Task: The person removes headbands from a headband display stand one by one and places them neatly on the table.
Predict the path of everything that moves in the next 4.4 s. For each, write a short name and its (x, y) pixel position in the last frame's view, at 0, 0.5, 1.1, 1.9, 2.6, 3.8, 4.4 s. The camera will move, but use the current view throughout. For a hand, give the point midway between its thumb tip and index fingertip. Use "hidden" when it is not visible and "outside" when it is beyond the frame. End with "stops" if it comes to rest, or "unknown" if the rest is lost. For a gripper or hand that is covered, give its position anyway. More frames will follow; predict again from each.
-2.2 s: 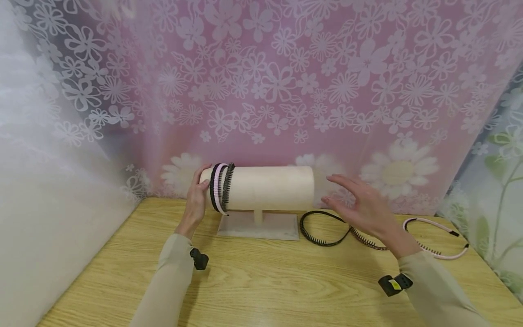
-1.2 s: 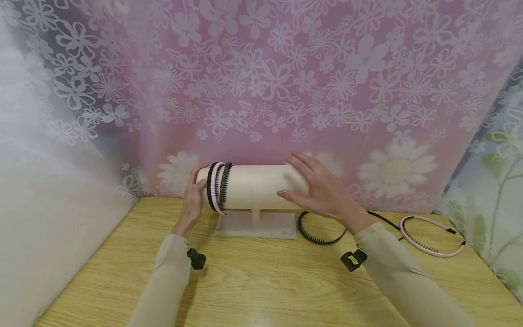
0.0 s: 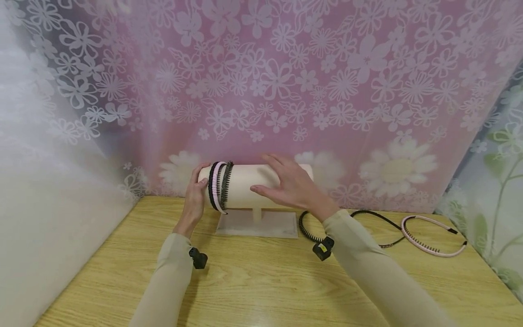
dark toothed headband: (226, 184) (226, 184) (226, 184) (226, 184) (227, 185) (238, 184) (240, 185)
right hand: (262, 171) (250, 169) (237, 171) (232, 173) (232, 173) (241, 174) (242, 176)

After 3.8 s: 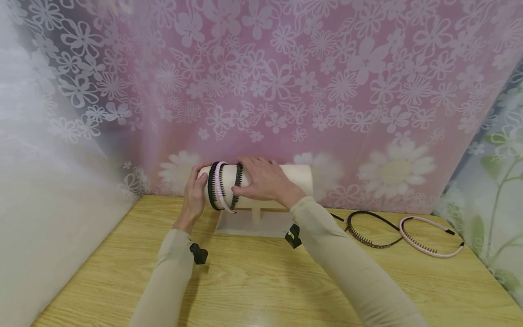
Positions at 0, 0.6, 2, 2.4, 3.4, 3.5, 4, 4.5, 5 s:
dark toothed headband: (238, 184) (240, 185) (257, 185) (263, 184) (275, 185) (277, 185) (281, 184) (287, 185) (291, 187)
right hand: (241, 174) (242, 176) (259, 175) (265, 176) (277, 173) (277, 173) (282, 172) (287, 172) (290, 172)

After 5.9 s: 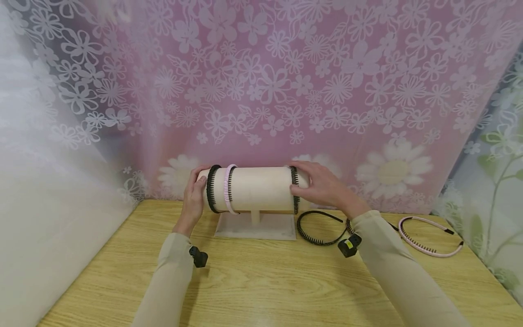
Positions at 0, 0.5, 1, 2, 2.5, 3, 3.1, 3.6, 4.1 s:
dark toothed headband: (295, 188) (299, 188) (301, 188) (303, 186) (305, 186) (306, 186) (307, 186) (308, 185) (311, 185)
right hand: (293, 175) (296, 174) (300, 175) (307, 181) (310, 187) (312, 189) stops

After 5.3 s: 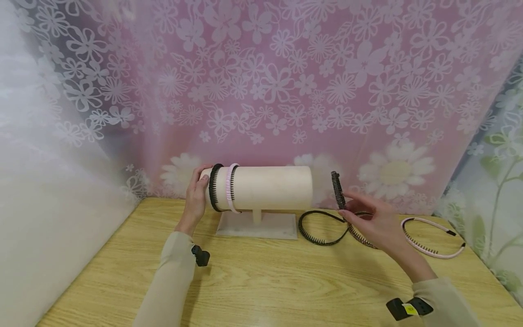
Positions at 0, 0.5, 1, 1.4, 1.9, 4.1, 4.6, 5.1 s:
dark toothed headband: (338, 191) (356, 201) (378, 215) (394, 224) (410, 238) hidden hidden (467, 282)
right hand: (345, 203) (361, 214) (381, 231) (396, 241) (411, 254) unknown

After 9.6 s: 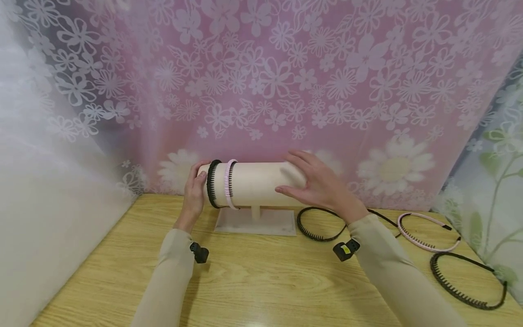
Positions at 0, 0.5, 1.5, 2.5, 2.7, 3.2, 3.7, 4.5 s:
right hand: (286, 172) (273, 169) (246, 170) (233, 174) (233, 174) (236, 173) (238, 173) (243, 174)

